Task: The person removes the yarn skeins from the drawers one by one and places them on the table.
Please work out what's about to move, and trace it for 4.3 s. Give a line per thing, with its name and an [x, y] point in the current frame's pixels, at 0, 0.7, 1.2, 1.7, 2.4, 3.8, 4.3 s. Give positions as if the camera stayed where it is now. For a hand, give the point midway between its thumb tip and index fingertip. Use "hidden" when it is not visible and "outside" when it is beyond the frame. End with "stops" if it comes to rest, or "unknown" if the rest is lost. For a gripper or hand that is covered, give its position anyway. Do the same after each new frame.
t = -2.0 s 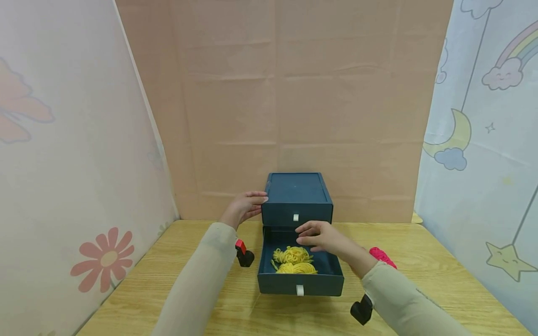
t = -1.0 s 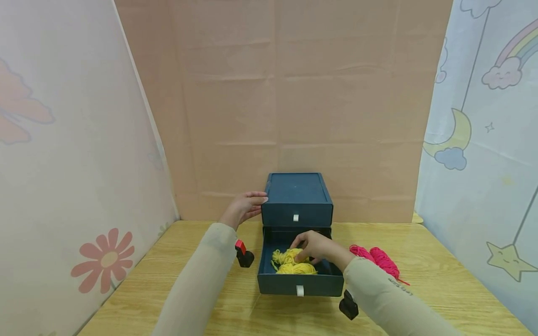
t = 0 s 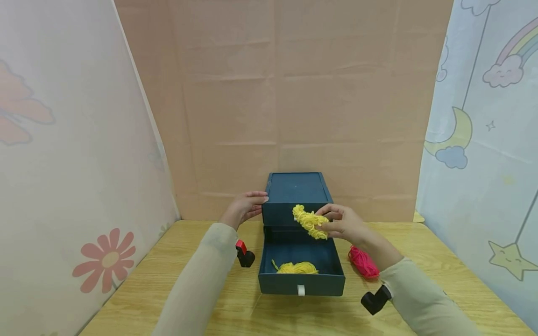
small yellow yarn skein: [310, 222] [366, 206] [394, 233] [402, 256] [400, 264] stops
right hand: [322, 224] [378, 208] [404, 237] [414, 262] [410, 269] [416, 263] [407, 233]

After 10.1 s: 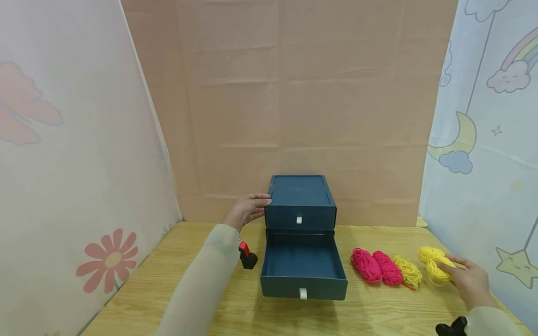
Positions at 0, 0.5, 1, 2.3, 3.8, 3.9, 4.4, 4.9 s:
large yellow yarn skein: [437, 264] [436, 274] [434, 277] stops
right hand: [445, 260] [441, 273] [444, 278] [441, 275] unknown

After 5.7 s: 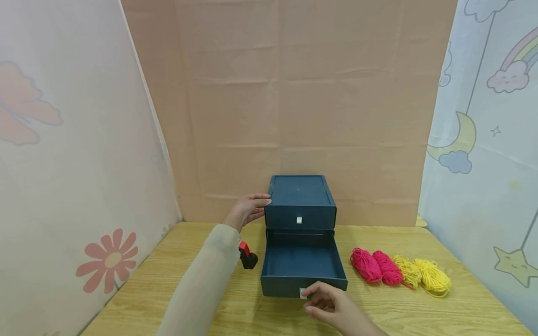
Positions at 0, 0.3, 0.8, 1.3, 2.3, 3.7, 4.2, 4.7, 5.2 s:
blue middle drawer with white tab: [303, 282] [304, 282] [303, 282] [302, 280] [301, 250] [299, 239] stops
right hand: [310, 305] [308, 304] [306, 303] [306, 300] [303, 266] [303, 248] [306, 251] [306, 266] [302, 267]

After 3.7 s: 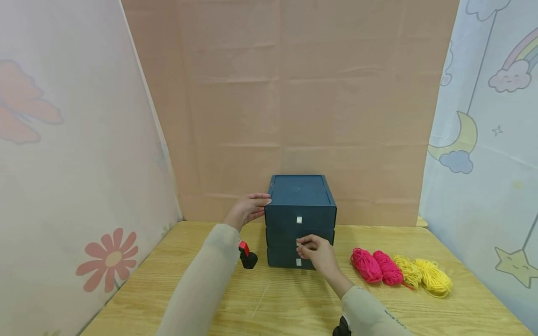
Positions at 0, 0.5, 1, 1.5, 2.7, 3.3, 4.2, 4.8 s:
blue bottom drawer with white tab: [298, 259] [298, 259] [298, 259] [298, 260] [299, 264] [298, 281] [301, 303] [301, 310]
right hand: [303, 248] [306, 251] [306, 266] [302, 267] [302, 276] [303, 299] [307, 328] [306, 335]

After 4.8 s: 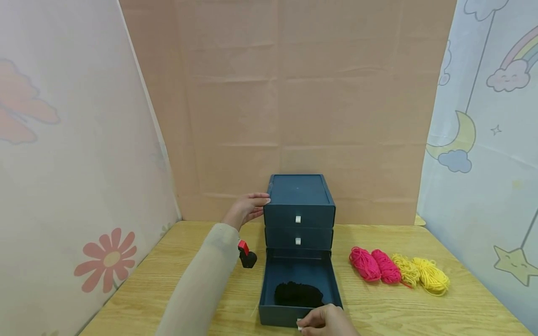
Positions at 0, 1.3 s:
right hand: [305, 334] [313, 266]

